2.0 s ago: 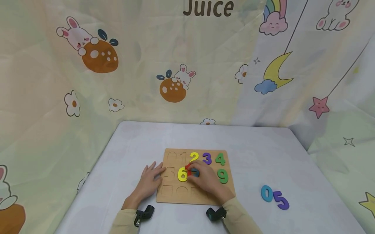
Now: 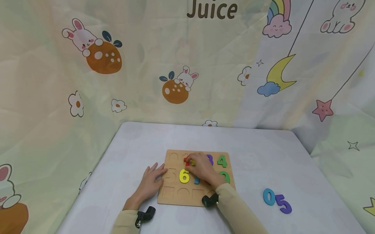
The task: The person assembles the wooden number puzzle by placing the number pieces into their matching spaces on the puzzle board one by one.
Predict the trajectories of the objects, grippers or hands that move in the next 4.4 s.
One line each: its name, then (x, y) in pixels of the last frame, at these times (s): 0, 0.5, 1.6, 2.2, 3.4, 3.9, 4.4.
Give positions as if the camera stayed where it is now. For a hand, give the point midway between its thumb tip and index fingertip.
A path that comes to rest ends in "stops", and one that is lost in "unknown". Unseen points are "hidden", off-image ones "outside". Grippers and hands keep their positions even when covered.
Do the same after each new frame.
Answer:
right hand: (187, 166) (186, 164) (185, 163) (188, 163) (209, 170) (219, 172) (226, 173)

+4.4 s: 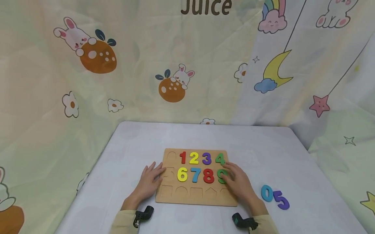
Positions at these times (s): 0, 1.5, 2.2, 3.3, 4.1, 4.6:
blue wooden number 0: (267, 193) (267, 193) (267, 193) (266, 192) (261, 187) (260, 184)
right hand: (224, 171) (258, 174) (261, 181) (265, 191) (260, 188) (261, 186)

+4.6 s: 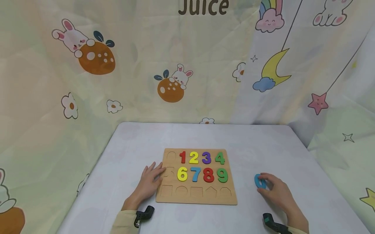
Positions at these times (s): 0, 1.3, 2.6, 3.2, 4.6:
blue wooden number 0: (260, 182) (241, 176) (213, 175) (200, 174) (190, 171)
right hand: (261, 185) (243, 178) (212, 179) (200, 179) (189, 177)

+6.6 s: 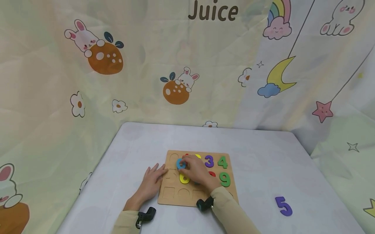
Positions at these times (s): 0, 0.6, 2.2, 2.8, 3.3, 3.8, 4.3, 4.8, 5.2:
blue wooden number 0: (181, 164) (177, 163) (174, 159) stops
right hand: (181, 169) (176, 168) (173, 162) (172, 162) (174, 162) (174, 162) (178, 165) (186, 170) (198, 171)

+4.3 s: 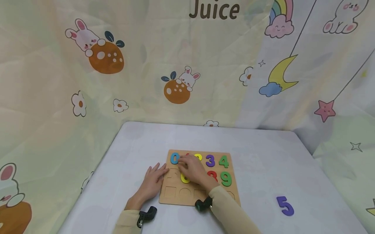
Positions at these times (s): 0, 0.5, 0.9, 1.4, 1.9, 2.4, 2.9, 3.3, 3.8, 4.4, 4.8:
right hand: (179, 164) (187, 169) (199, 170) (219, 172) (236, 175) (252, 180) (263, 182) (280, 185) (288, 190) (285, 192) (283, 197)

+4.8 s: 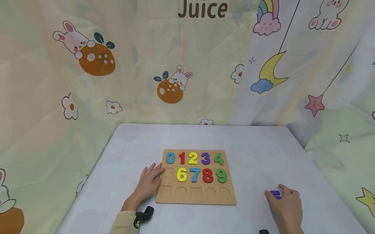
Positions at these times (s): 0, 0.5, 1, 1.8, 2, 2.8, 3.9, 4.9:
purple wooden number 5: (276, 195) (272, 196) (268, 195) (257, 190) (251, 186) (241, 175) (216, 171) (196, 173)
right hand: (277, 191) (269, 192) (270, 197) (259, 190) (254, 186) (244, 175) (218, 173) (199, 177)

